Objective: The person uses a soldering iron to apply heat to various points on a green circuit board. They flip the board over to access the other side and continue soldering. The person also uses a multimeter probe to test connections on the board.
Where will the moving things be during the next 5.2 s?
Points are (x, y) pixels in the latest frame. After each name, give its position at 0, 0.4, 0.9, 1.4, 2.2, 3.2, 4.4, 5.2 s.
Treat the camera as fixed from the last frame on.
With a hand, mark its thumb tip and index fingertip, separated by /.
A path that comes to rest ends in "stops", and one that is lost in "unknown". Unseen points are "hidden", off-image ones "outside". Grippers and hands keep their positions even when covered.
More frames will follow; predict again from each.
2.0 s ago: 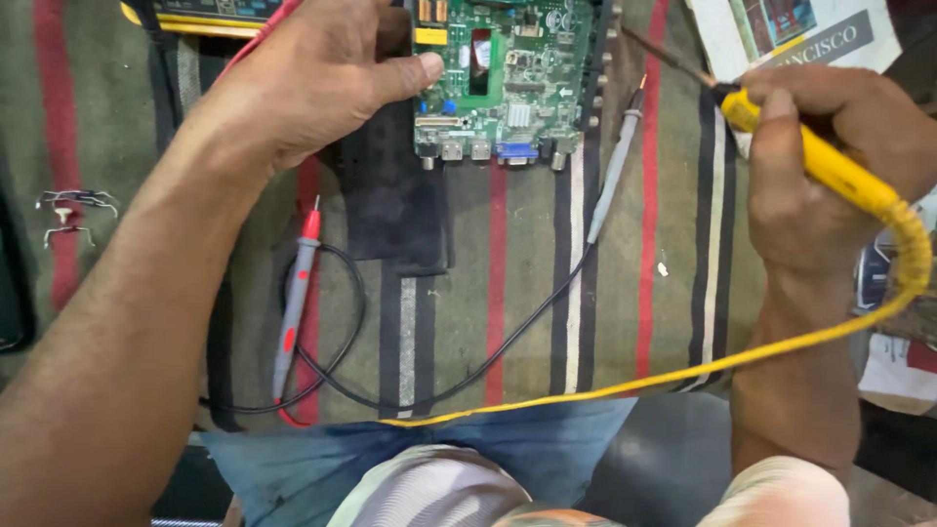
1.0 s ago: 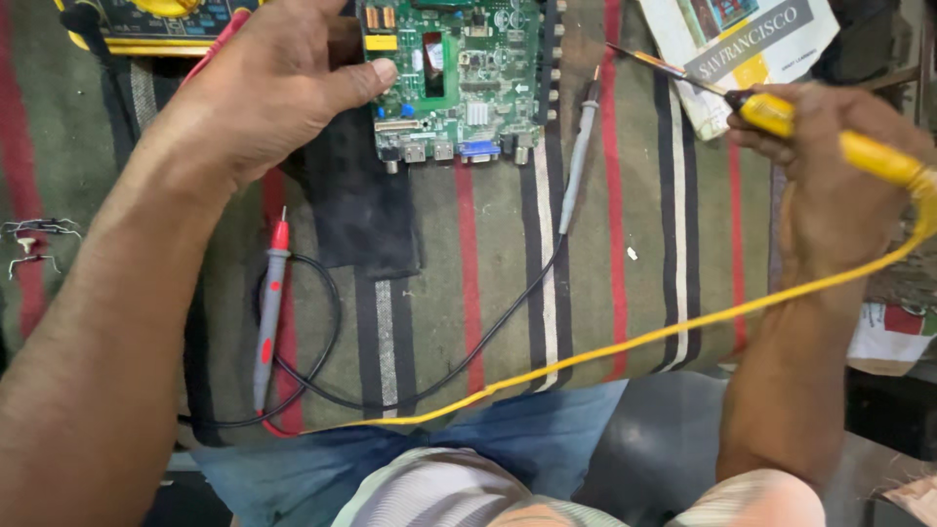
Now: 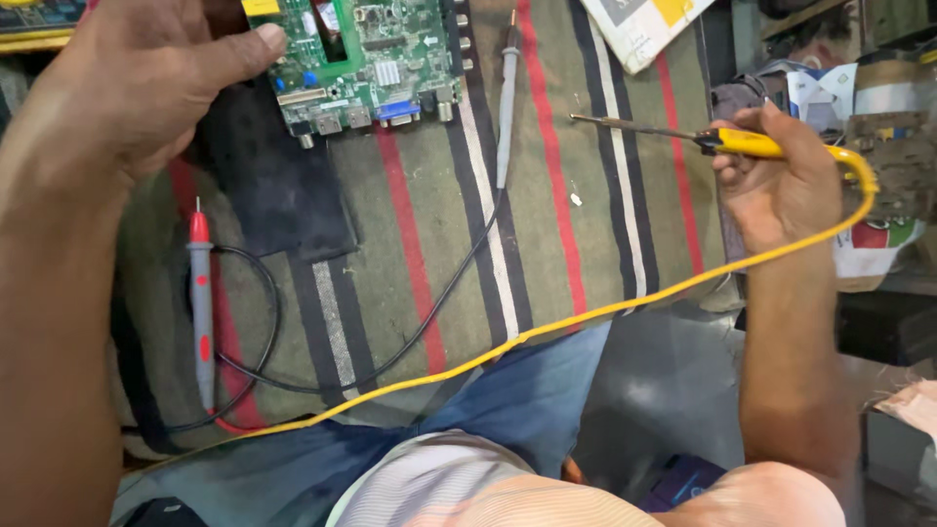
yellow soldering iron: (736, 142) (738, 151) (732, 80) (719, 16) outside outside outside (627, 22)
green circuit board: (369, 56) (374, 65) (355, 25) (356, 28) outside outside outside (360, 41)
flat black rectangular plate: (286, 176) (286, 176) (286, 176) (286, 176) (308, 159) (314, 156) (363, 140) outside
left hand: (271, 42)/outside (279, 41)/(270, 13) (288, 63)/outside (304, 84)/outside (305, 31)/outside (308, 31)/outside (336, 37)/outside outside
right hand: (780, 114)/(752, 129) (785, 111)/(753, 131) (803, 6)/(728, 53) outside outside outside outside (519, 127)/(550, 127)

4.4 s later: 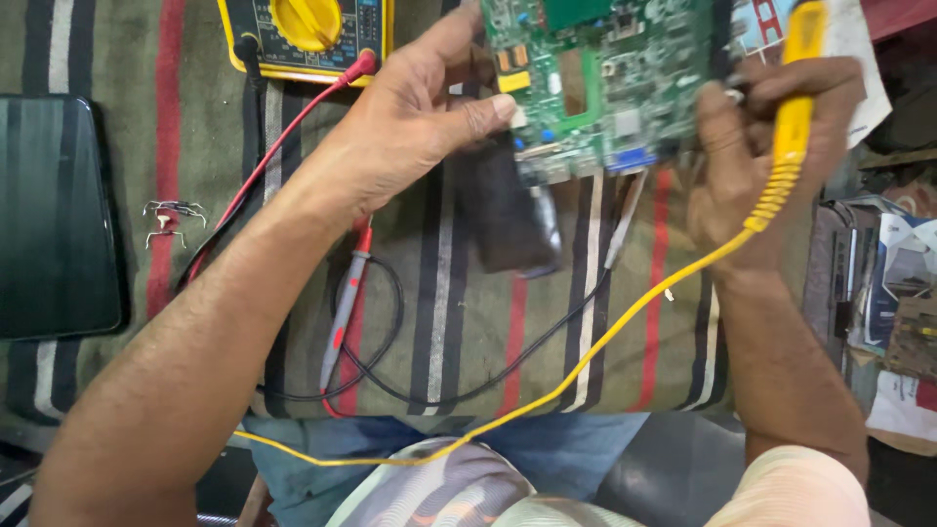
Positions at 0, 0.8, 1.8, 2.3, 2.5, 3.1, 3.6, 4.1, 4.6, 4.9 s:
yellow soldering iron: (802, 44) (770, 165) (765, 224) (715, 268) (707, 259) (704, 269) (689, 275) (699, 278) stops
green circuit board: (608, 70) (536, 125) (507, 190) (513, 190) stops
flat black rectangular plate: (505, 198) (624, 44) (621, 82) stops
left hand: (509, 112)/(513, 10) (415, 10)/(470, 1) (474, 141)/(511, 96) (490, 158)/(520, 102) stops
right hand: (718, 113)/(770, 104) (638, 218)/(675, 232) (774, 248)/(794, 206) (714, 253)/(735, 233) (700, 248)/(708, 237) (694, 266)/(687, 236) (683, 266)/(681, 228) (687, 298)/(666, 250) (702, 298)/(677, 257) (724, 312)/(700, 262)

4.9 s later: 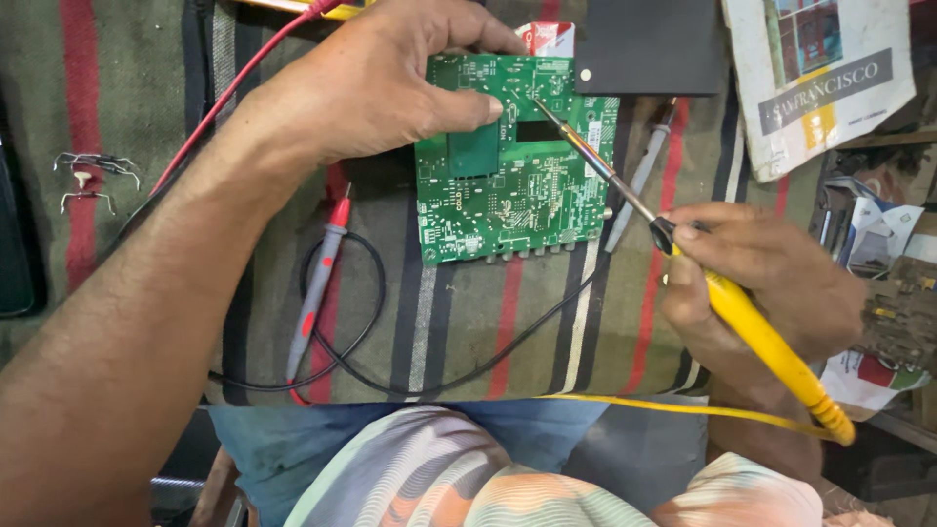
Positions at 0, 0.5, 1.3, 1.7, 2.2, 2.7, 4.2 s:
yellow soldering iron: (693, 263) (727, 235) (712, 254) (706, 253) (715, 246) (730, 237) (721, 255)
right hand: (713, 297)/(696, 246) (719, 257)/(682, 219) (696, 253)/(708, 215) (691, 263)/(697, 235) (727, 282)/(698, 225) (736, 233)/(751, 231) (707, 245)/(719, 221)

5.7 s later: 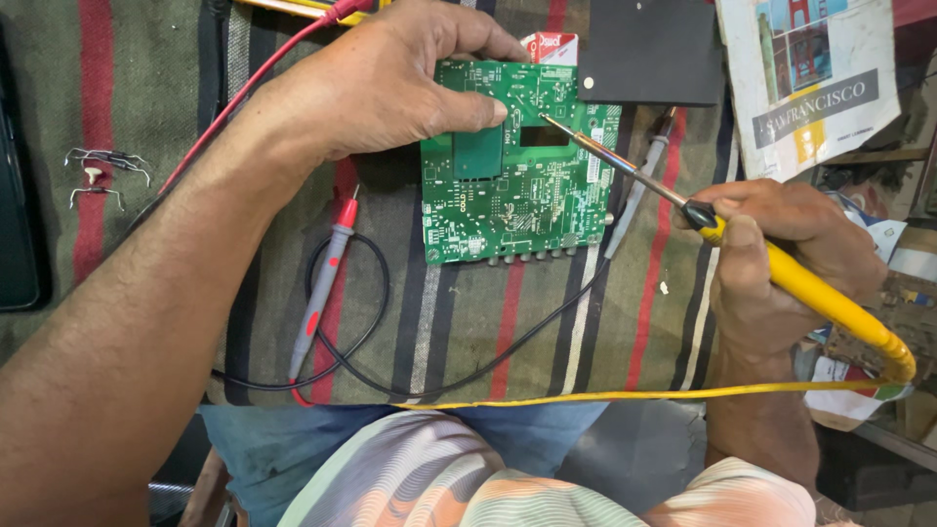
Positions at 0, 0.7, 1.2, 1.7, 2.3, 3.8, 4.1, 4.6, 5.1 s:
yellow soldering iron: (728, 237) (725, 237) (714, 250) (678, 284) (628, 308) (633, 296) (625, 295) (752, 251) outside
right hand: (737, 207)/(731, 216) (733, 210)/(728, 219) (706, 213)/(712, 217) (653, 274)/(671, 253) (600, 294)/(612, 288) (615, 283)/(626, 274) (601, 285)/(616, 276) (706, 229)/(718, 197) outside

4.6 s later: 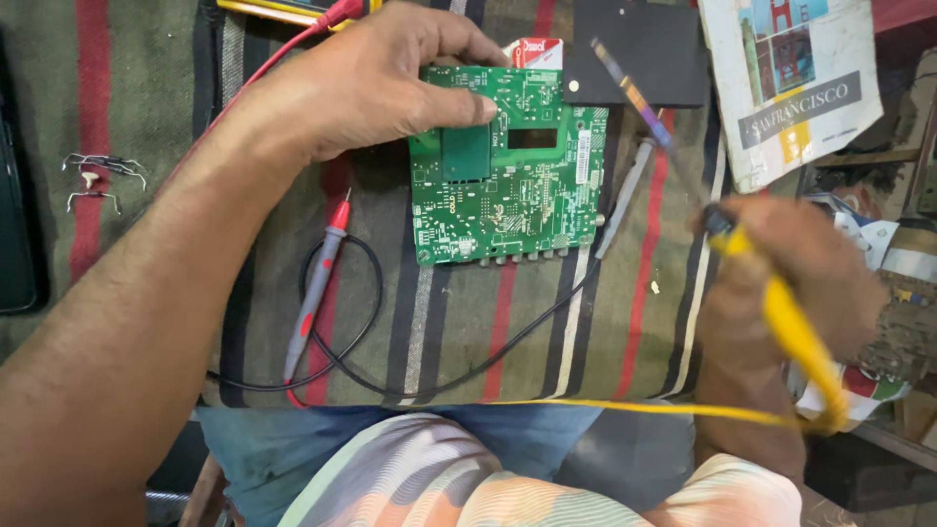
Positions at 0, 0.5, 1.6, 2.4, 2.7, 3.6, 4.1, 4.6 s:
yellow soldering iron: (739, 252) outside (749, 204) (744, 200) (723, 204) (708, 211) stops
left hand: (489, 120)/(510, 75) (494, 115)/(515, 70) (492, 89)/(502, 73) (492, 74)/(499, 85) stops
right hand: (693, 230)/(705, 198) outside (773, 162)/(773, 174) (752, 165)/(748, 178) (737, 165)/(745, 183) (718, 179)/(718, 191) (714, 186)/(721, 196) (713, 184)/(720, 194)

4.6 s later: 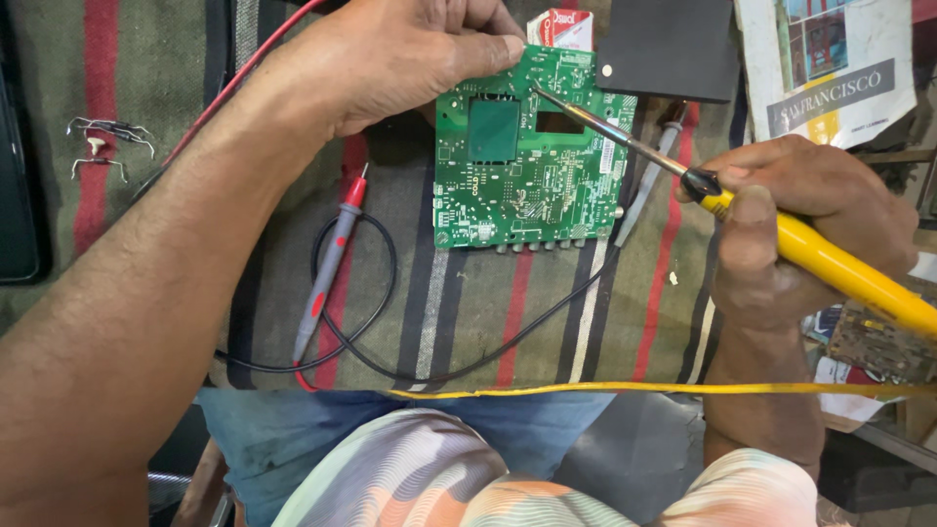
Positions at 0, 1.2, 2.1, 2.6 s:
yellow soldering iron: (736, 208) (740, 202) (677, 127) (726, 144)
green circuit board: (531, 149) (531, 148) (553, 139) (548, 128)
left hand: (521, 53)/(529, 70) (517, 56)/(525, 66) (543, 41)/(540, 52) (541, 23)/(530, 39)
right hand: (747, 173)/(750, 186) (756, 167)/(752, 184) (691, 143)/(687, 156) (723, 149)/(713, 158)

